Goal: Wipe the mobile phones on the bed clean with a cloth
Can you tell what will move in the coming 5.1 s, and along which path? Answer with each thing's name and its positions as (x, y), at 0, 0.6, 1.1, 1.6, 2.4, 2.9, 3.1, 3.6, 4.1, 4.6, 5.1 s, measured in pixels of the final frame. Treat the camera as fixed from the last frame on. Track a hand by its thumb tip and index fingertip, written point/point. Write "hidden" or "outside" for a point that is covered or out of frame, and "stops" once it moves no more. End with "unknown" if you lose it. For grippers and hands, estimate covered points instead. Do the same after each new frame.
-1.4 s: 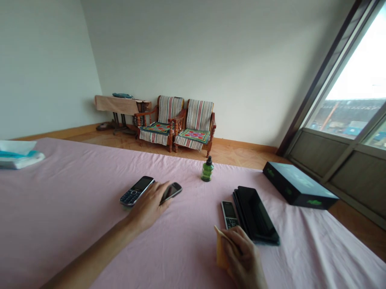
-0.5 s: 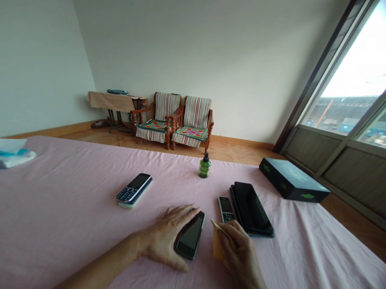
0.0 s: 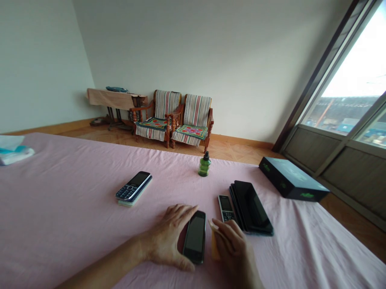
yellow cleaning cloth: (215, 243) (201, 235) (201, 216) (202, 237) (204, 218) (202, 256) (215, 241) (202, 220) (197, 213) (200, 214) (202, 218)
left hand: (194, 275)/(201, 209) (195, 271)/(201, 213) (197, 270)/(202, 216) (196, 271)/(202, 217) (195, 269)/(202, 218) (196, 272)/(203, 216) (193, 280)/(199, 211) (191, 281)/(202, 219) (194, 273)/(194, 196) stops
right hand: (216, 234)/(209, 225) (207, 243)/(195, 240) (207, 216)/(200, 221) (209, 232)/(202, 243) (211, 218)/(204, 226) (211, 247)/(201, 264) (215, 225)/(208, 225) (210, 229)/(198, 226) (205, 218)/(196, 217) (208, 218)/(200, 218) (211, 223)/(204, 226)

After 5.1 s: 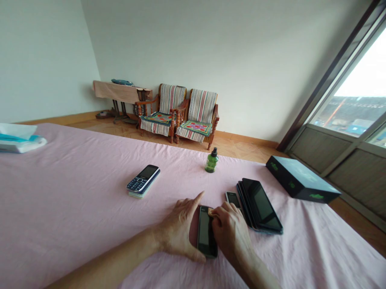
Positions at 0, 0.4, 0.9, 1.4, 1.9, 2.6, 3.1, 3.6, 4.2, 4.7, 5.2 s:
yellow cleaning cloth: (210, 212) (203, 208) (199, 222) (201, 210) (199, 236) (203, 248) (206, 250) (208, 254) (206, 257) (205, 256) (201, 254)
left hand: (204, 262)/(204, 192) (205, 262)/(204, 191) (202, 262)/(204, 192) (203, 260)/(205, 193) (203, 262)/(206, 194) (205, 264)/(210, 207) stops
right hand: (219, 217)/(212, 220) (212, 212)/(201, 211) (207, 221)/(196, 224) (210, 212)/(197, 209) (208, 236)/(195, 243) (209, 254)/(199, 260) (214, 255)/(204, 258) (219, 258)/(208, 263) (212, 256)/(199, 263) (215, 259)/(202, 263) (211, 260)/(199, 262)

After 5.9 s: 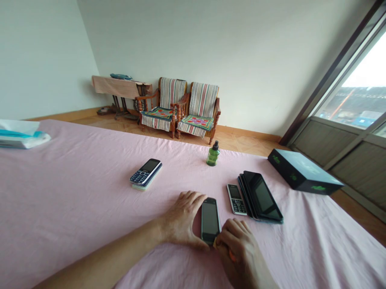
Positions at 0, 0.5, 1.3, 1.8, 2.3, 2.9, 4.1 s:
yellow cleaning cloth: (217, 243) (218, 231) (216, 202) (217, 230) (211, 200) (204, 230) (216, 231)
left hand: (210, 252)/(212, 199) (209, 252)/(212, 200) (208, 249)/(213, 204) (209, 252)/(213, 200) (208, 251)/(209, 190) (206, 249)/(210, 195) (209, 243)/(211, 195)
right hand: (220, 239)/(216, 252) (223, 228)/(219, 241) (215, 200)/(216, 208) (223, 228)/(218, 240) (219, 202)/(209, 203) (212, 241)/(198, 241) (221, 233)/(213, 239)

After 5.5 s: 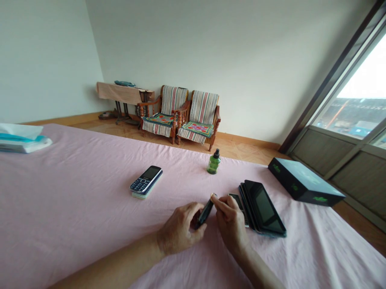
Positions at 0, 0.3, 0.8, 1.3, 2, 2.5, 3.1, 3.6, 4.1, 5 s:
black touchscreen phone: (204, 213) (204, 210) (205, 212) (205, 213) (204, 211) (205, 209) (204, 210) (204, 210) (202, 206) (203, 205)
yellow cleaning cloth: (213, 197) (202, 213) (206, 207) (219, 203) (211, 207) (197, 214) (218, 202) (217, 202) (219, 217) (217, 227)
left hand: (201, 226)/(209, 217) (201, 221)/(208, 216) (200, 222)/(208, 217) (198, 224)/(207, 217) (194, 220)/(198, 216) (196, 218)/(198, 218) (194, 218)/(198, 215) (194, 218)/(199, 215) (194, 211)/(199, 209) (195, 208)/(198, 206)
right hand: (219, 208)/(209, 196) (209, 223)/(197, 210) (216, 219)/(203, 206) (226, 213)/(215, 202) (220, 219)/(208, 206) (205, 226)/(192, 214) (224, 214)/(213, 202) (222, 211)/(214, 200) (222, 209)/(214, 200) (220, 210)/(215, 205)

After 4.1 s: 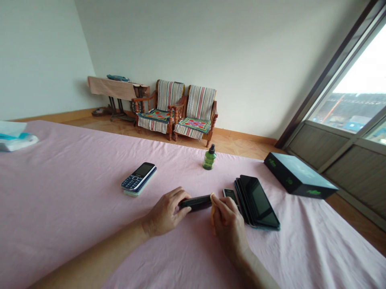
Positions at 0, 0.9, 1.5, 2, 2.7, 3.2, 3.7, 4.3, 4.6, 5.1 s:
black touchscreen phone: (195, 202) (197, 202) (197, 200) (197, 194) (202, 200) (200, 211) (203, 204) (200, 198) (203, 203) (204, 202)
yellow cleaning cloth: (213, 214) (211, 223) (211, 223) (211, 221) (210, 198) (208, 220) (209, 221) (212, 216) (219, 207) (196, 209)
left hand: (188, 208)/(192, 206) (188, 205)/(191, 203) (187, 202)/(191, 200) (190, 193)/(189, 196) (194, 197)/(196, 206) (198, 208)/(195, 201) (190, 217)/(200, 202) (191, 206)/(195, 201) (192, 213)/(198, 209) (195, 212)/(197, 216)
right hand: (216, 205)/(209, 196) (215, 206)/(209, 201) (215, 208)/(209, 205) (215, 204)/(210, 203) (217, 212)/(208, 195) (214, 208)/(206, 204) (214, 206)/(207, 202) (219, 204)/(212, 199) (223, 200)/(217, 194) (203, 220)/(192, 208)

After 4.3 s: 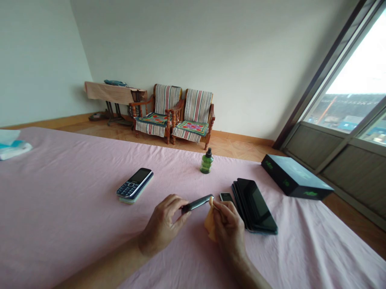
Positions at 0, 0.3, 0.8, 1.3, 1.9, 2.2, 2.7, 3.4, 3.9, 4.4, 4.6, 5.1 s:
black touchscreen phone: (197, 204) (200, 208) (201, 208) (200, 209) (200, 210) (201, 211) (201, 207) stops
yellow cleaning cloth: (210, 222) (216, 212) (193, 215) (212, 219) (214, 212) (211, 210) (192, 226) (195, 219) (198, 216) (202, 213) (197, 217) (217, 204)
left hand: (188, 212)/(192, 207) (189, 219)/(195, 215) (192, 218)/(194, 222) (189, 220)/(195, 216) (190, 220)/(195, 217) (190, 222)/(196, 218) (190, 217)/(193, 215) (191, 217)/(194, 217) (191, 218)/(195, 217) (191, 218)/(195, 218) (192, 217)/(195, 218) (186, 210)/(189, 207)
right hand: (216, 209)/(209, 204) (220, 205)/(215, 198) (201, 226)/(189, 215) (216, 208)/(208, 199) (218, 205)/(211, 198) (215, 209)/(207, 201) (201, 225)/(189, 217) (201, 222)/(192, 224) (211, 220)/(201, 223) (208, 217)/(199, 216) (204, 221)/(193, 220) (223, 208)/(216, 208)

